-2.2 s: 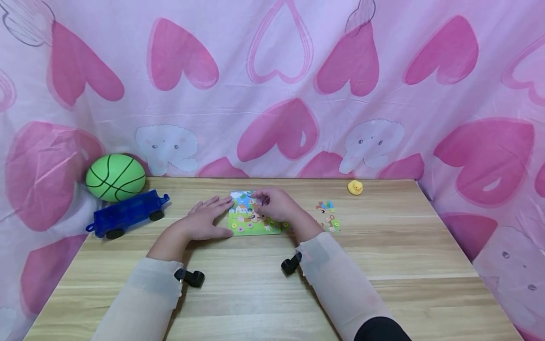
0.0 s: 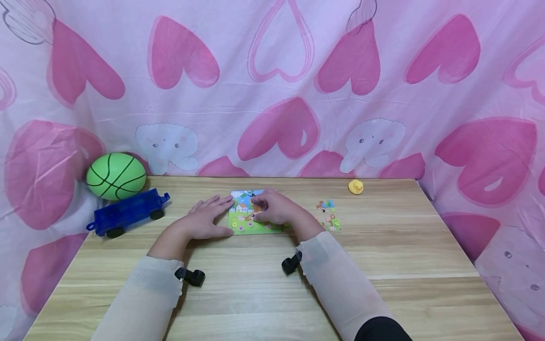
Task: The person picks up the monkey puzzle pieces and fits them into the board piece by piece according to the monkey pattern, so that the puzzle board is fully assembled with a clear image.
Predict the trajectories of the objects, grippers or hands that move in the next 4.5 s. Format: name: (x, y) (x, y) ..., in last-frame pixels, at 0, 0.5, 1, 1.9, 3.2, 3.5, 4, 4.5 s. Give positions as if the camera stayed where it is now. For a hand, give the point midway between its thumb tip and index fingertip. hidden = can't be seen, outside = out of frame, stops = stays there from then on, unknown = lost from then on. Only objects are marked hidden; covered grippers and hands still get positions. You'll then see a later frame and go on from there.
puzzle piece with blue sky and tree: (325, 205) (325, 205) (325, 205) (326, 205) (304, 202) (284, 201) (268, 202) (268, 204)
right hand: (252, 209) (272, 194) (321, 193) (330, 203) (305, 199) (286, 200) (267, 200) (265, 207)

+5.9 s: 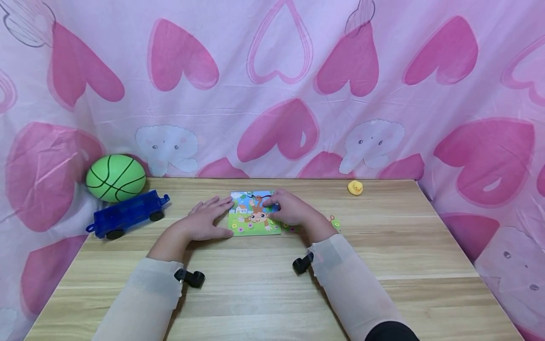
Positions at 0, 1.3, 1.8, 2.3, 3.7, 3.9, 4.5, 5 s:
green puzzle piece with yellow and pink flowers: hidden (290, 225) (290, 224) (287, 222) (239, 223) stops
right hand: (265, 212) (291, 221) (292, 223) (288, 217) (238, 214) (238, 217) (238, 222) (237, 224)

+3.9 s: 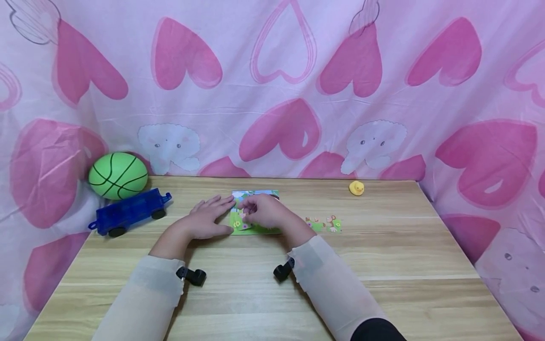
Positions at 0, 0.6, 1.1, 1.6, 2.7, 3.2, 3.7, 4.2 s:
right hand: (240, 216) (240, 221) (239, 223) (239, 223) (246, 211) (291, 200) (307, 214) (311, 224)

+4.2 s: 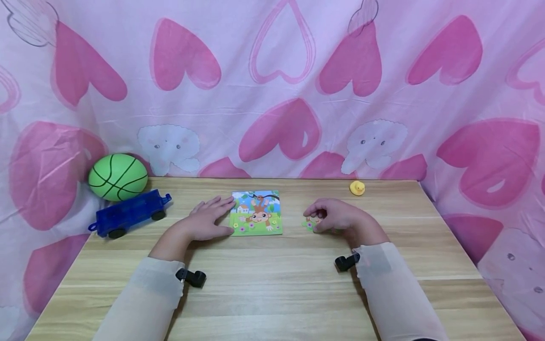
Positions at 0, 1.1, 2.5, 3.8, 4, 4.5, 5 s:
green puzzle piece with monkey head edge: (312, 223) (297, 224) (254, 223) (256, 226) stops
right hand: (311, 224) (294, 217) (253, 222) (253, 226) (253, 225) (284, 206) (325, 210)

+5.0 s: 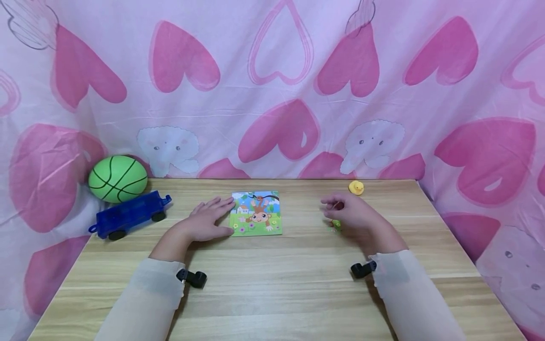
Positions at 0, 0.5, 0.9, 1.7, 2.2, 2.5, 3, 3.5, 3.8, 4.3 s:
green puzzle piece with monkey hand: (334, 224) (335, 223) (334, 223) (310, 217) (281, 215) (272, 216) (272, 223) (272, 224) (272, 224) hidden
right hand: (324, 210) (335, 220) (335, 224) (312, 213) (284, 209) (272, 211) (271, 218) (269, 223) (270, 223) unknown

